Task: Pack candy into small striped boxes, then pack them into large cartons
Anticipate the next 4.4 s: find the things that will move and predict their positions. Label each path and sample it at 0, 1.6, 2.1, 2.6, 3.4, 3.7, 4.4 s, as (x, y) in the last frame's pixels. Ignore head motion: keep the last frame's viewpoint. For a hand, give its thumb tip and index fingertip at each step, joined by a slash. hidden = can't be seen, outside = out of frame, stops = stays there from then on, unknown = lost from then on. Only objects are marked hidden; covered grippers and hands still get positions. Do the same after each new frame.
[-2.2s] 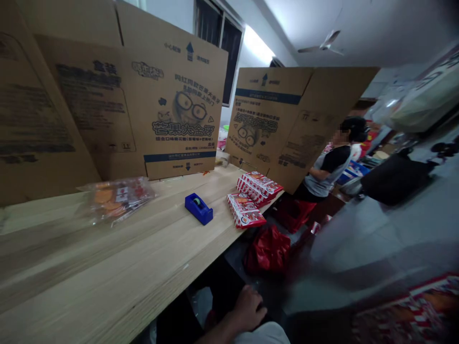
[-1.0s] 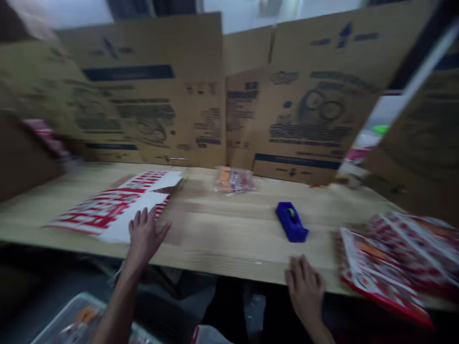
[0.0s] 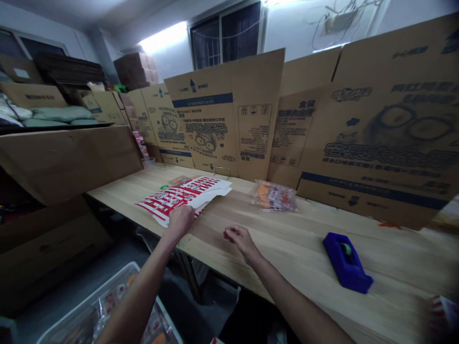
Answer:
red-and-white striped carton with white-lined lid: (185, 197) hidden (316, 293) (303, 284) (306, 274) (305, 272) (299, 279)
left hand: (192, 209)/(189, 215) (217, 196)/(218, 187) (262, 223)/(249, 231) (298, 199)/(288, 207) (272, 254)/(256, 225) (272, 265)/(268, 233) (270, 265)/(271, 237)

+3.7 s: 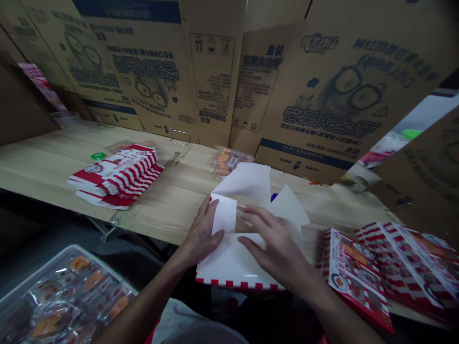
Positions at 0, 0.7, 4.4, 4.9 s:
red-and-white striped carton with white-lined lid: (245, 234) (243, 237) (240, 183) (246, 183)
stack of small striped candy boxes: (402, 260) (402, 260) (435, 269) (450, 274)
left hand: (220, 230)/(218, 200) (217, 230)/(221, 203) (222, 192)/(215, 191) (231, 187)/(222, 186)
right hand: (250, 239)/(246, 222) (259, 231)/(275, 198) outside/(448, 294) outside

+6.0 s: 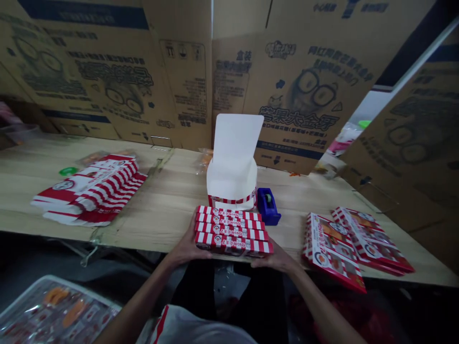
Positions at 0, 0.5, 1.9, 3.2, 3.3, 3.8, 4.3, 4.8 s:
red-and-white striped carton with white-lined lid: (232, 182) (232, 182) (232, 182) (234, 199) (232, 199) (233, 194) stops
stack of small striped candy boxes: (232, 232) (232, 230) (228, 138) (228, 198) (227, 198) (233, 194) stops
left hand: (213, 252)/(200, 207) (215, 243)/(205, 209) (209, 205)/(207, 181) (220, 219)/(212, 215) (214, 214)/(204, 209) (210, 212)/(228, 219) (214, 214)/(227, 219) (225, 228)/(231, 229)
right hand: (254, 264)/(249, 227) (256, 260)/(256, 217) (247, 174)/(262, 126) (241, 206)/(232, 182) (241, 209)/(232, 182) (228, 176)/(232, 189) (228, 179)/(235, 187) (280, 189)/(280, 182)

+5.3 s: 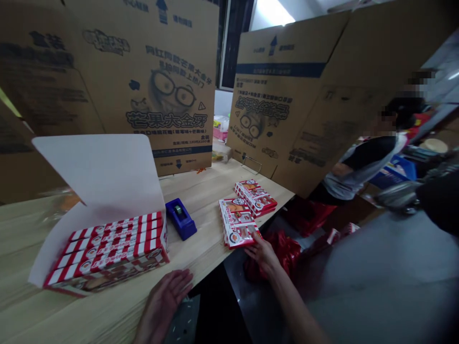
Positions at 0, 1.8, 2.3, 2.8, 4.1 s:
second stack of small striped candy boxes: (238, 222) (269, 193) (275, 223) (199, 288) outside
left hand: (174, 277)/(180, 273) (258, 179)/(253, 183) unknown
right hand: (253, 233)/(251, 236) (285, 193)/(278, 202) (293, 224)/(287, 222) (225, 299)/(210, 258) outside/(15, 333)

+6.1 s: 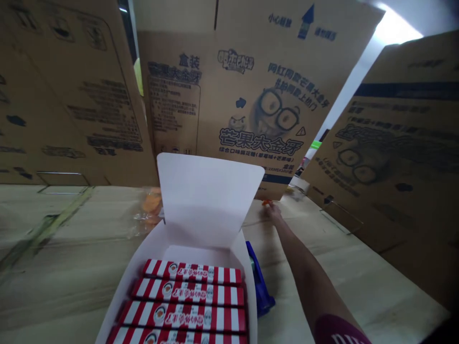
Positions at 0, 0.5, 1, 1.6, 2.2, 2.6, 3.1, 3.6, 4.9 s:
second stack of small striped candy boxes: hidden hidden outside outside hidden (193, 254) (208, 253) (203, 251) (205, 247)

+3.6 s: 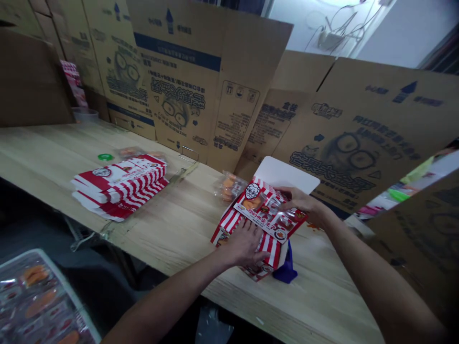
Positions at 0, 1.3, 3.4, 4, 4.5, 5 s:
second stack of small striped candy boxes: (269, 208) (268, 209) (257, 222) (256, 223) hidden hidden
left hand: (271, 254)/(261, 230) (269, 254)/(260, 232) (249, 214)/(245, 207) (241, 214)/(238, 196) (239, 206)/(242, 203) (243, 245)/(248, 231)
right hand: (279, 208)/(269, 190) (277, 211)/(266, 196) (270, 227)/(270, 218) (278, 233)/(287, 217) (284, 229)/(278, 224) (264, 257)/(262, 234)

